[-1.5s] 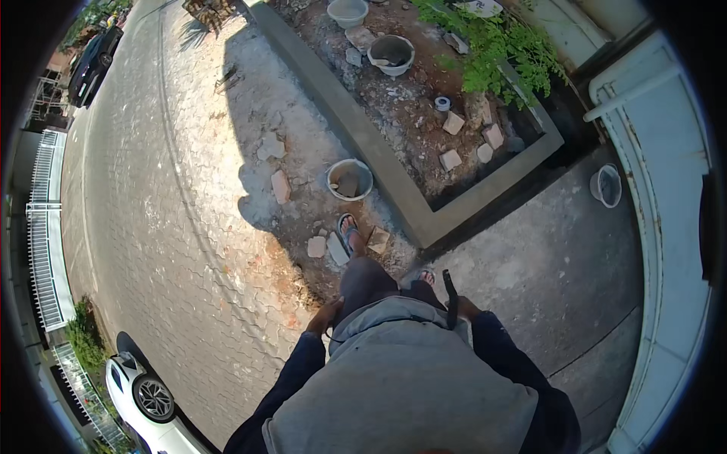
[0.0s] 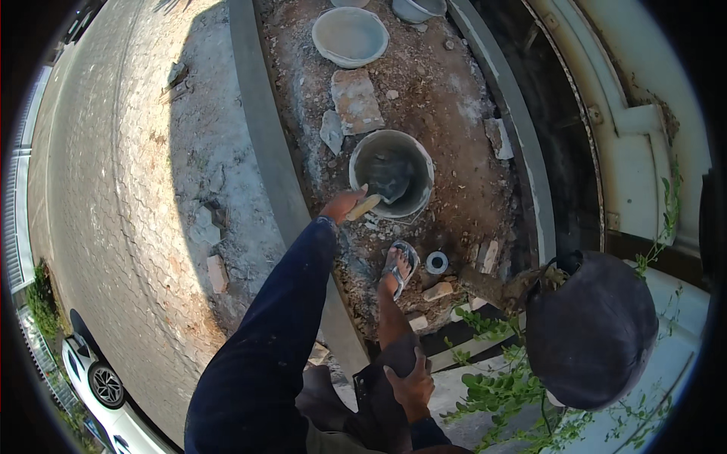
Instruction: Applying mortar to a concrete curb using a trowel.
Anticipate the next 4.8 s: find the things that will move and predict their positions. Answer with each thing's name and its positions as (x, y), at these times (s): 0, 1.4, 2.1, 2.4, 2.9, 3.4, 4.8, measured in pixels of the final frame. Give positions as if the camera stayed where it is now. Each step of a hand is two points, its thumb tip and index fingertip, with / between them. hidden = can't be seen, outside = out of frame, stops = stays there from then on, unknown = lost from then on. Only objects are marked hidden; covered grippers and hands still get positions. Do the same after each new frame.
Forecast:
white mortar bucket: (391, 174) (180, 435) outside outside outside outside (536, 386)
wooden-handled trowel: (378, 193) (187, 422) (276, 448) outside outside outside (525, 380)
left hand: (363, 182)/(360, 197) (184, 412)/(189, 406) (269, 439)/(263, 434) outside (405, 451)/(402, 441) (466, 445)/(461, 439) (490, 367)/(485, 368)
right hand: (387, 370)/(419, 347) outside/(364, 453) outside outside outside outside/(503, 453) (515, 378)/(514, 370)

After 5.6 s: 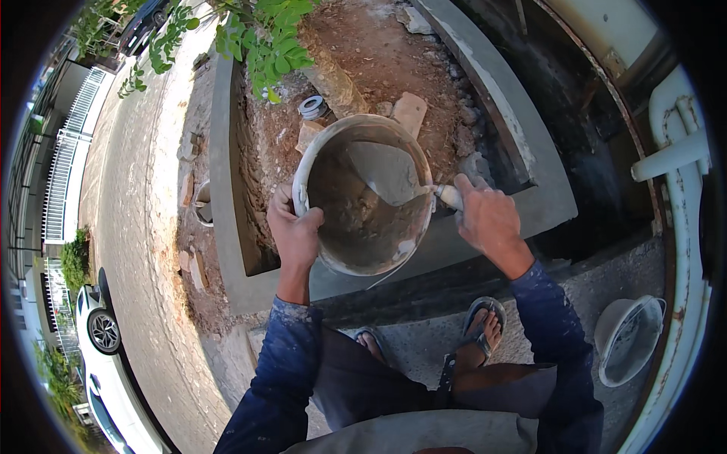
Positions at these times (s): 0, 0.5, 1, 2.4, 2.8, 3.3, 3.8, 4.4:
white mortar bucket: (363, 195) (380, 204) (377, 205) (354, 174) (356, 178) (375, 184) (383, 186) (383, 193)
wooden-handled trowel: (411, 187) (398, 194) (383, 210) (552, 272) (530, 258) (514, 242) (532, 246) (538, 248)
left hand: (315, 210)/(306, 202) (329, 214)/(320, 204) (326, 215)/(316, 204) (307, 195)/(297, 176) (309, 192)/(301, 162) (330, 197)/(327, 168) (341, 206)/(334, 178) (341, 215)/(332, 180)
right hand: (463, 209)/(467, 192) (451, 193)/(448, 181) (439, 207)/(437, 200) (526, 288)/(536, 281) (511, 271)/(516, 274) (493, 262)/(506, 262) (516, 262)/(525, 266) (522, 261)/(531, 264)

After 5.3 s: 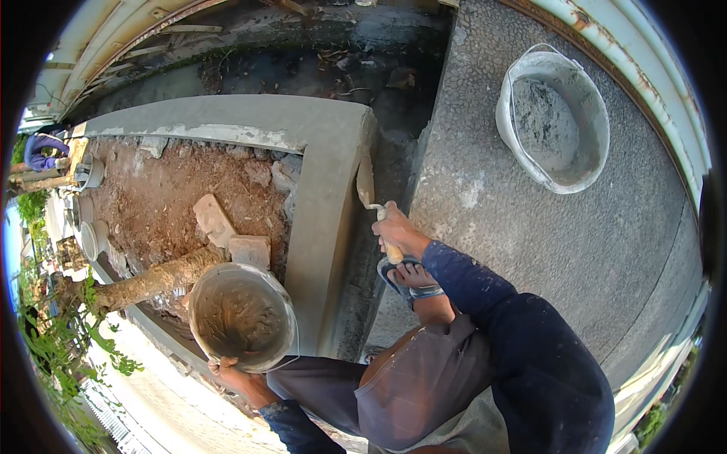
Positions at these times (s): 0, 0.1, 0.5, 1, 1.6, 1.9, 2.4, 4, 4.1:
wooden-handled trowel: (369, 200) (375, 201) (366, 202) (367, 218) (375, 211) (376, 162) (379, 175) (367, 167) (364, 173)
right hand: (375, 226)/(383, 212) (376, 228)/(383, 216) (368, 226)/(376, 214) (372, 242)/(378, 227) (380, 230)/(384, 216) (377, 192)/(385, 179) (380, 205)/(388, 191) (373, 203)/(380, 189) (370, 206)/(377, 192)

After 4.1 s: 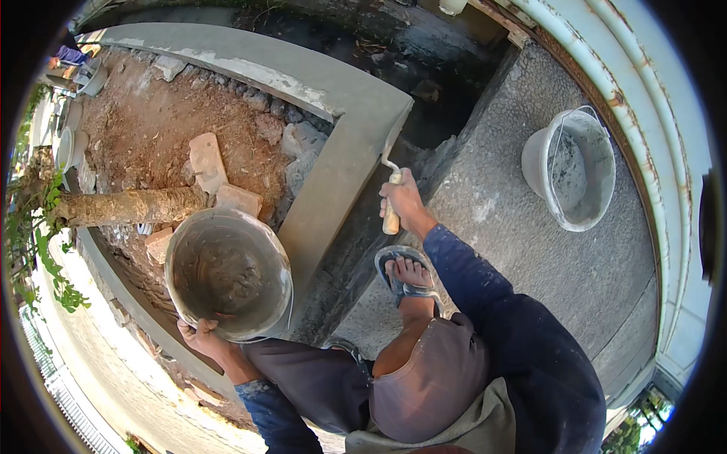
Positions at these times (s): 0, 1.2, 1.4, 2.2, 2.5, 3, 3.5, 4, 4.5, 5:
white mortar bucket: (228, 274) (228, 275) (227, 275) (230, 274) (229, 275) (224, 276) (223, 247) (241, 252) (232, 239) (194, 267)
wooden-handled trowel: (387, 160) (395, 174) (409, 157) (392, 163) (388, 198) (382, 212) (315, 242) (279, 265) (280, 261) (406, 184)
left hand: (210, 326)/(194, 317) (212, 327)/(195, 321) (211, 326)/(195, 318) (211, 326)/(196, 319) (211, 328)/(195, 321) (210, 325)/(194, 321) (205, 297)/(187, 283) (222, 296)/(208, 287) (212, 296)/(195, 285) (180, 315)/(173, 316)
right hand: (383, 194)/(392, 183) (421, 204)/(426, 187) (423, 197)/(428, 178) (391, 190)/(398, 184) (388, 214)/(392, 208) (393, 227)/(393, 221) (366, 227)/(360, 209) (307, 245)/(310, 233) (331, 266)/(317, 255) (392, 216)/(398, 210)

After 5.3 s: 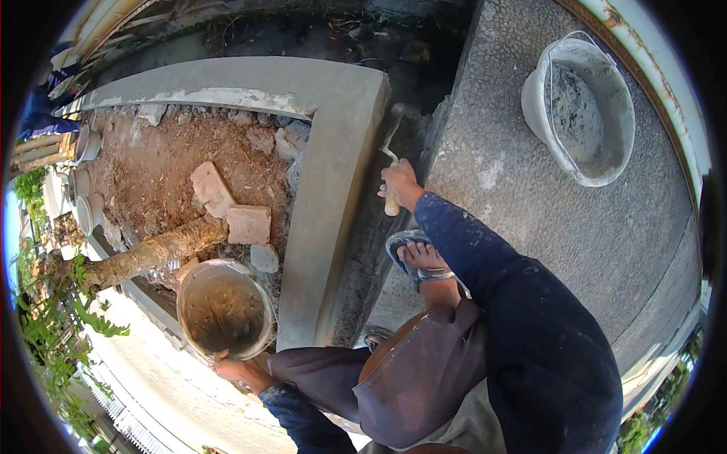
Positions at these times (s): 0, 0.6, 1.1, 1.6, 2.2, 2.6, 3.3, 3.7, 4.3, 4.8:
white mortar bucket: (225, 310) (228, 309) (229, 301) (234, 304) (233, 300) (235, 301) (240, 296) (240, 297) (242, 300) (240, 283)
wooden-handled trowel: (387, 150) (384, 146) (379, 158) (381, 154) (372, 177) (377, 145) (389, 135) (391, 149) (390, 133) (402, 185)
left hand: (220, 350)/(225, 349) (226, 349)/(226, 348) (228, 343)/(224, 343) (231, 344)/(222, 343) (230, 342)/(223, 345) (231, 342)/(223, 343) (235, 340)/(225, 340) (235, 344)/(226, 346) (236, 346)/(226, 348) (238, 334)/(224, 336)
right hand: (383, 172)/(391, 165) (384, 167)/(387, 163) (381, 183)/(386, 178) (385, 175)/(388, 171) (376, 206)/(382, 195) (384, 175)/(387, 165) (390, 151)/(391, 152) (386, 164)/(388, 162) (395, 150)/(396, 150) (406, 227)/(402, 206)

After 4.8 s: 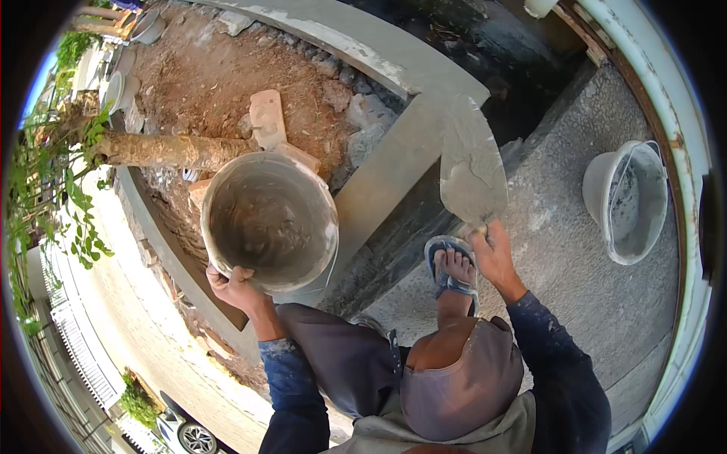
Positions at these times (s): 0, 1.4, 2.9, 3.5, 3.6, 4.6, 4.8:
white mortar bucket: (269, 221) (270, 213) (247, 241) (249, 257) (250, 257) (254, 247) (260, 240)
wooden-handled trowel: (476, 193) (347, 201) (447, 178) (455, 156) (456, 154) (445, 161) (453, 155)
left hand: (243, 274)/(227, 270) (246, 269)/(228, 255) (228, 282)/(218, 283) (226, 300)/(218, 300) (226, 299)/(218, 299) (231, 291)/(218, 289) (235, 286)/(220, 285)
right hand: (465, 231)/(467, 211) (393, 238)/(384, 221) (439, 186)/(444, 190) (451, 167)/(456, 170) (453, 166)/(457, 169) (442, 177)/(451, 177) (448, 172)/(453, 174)

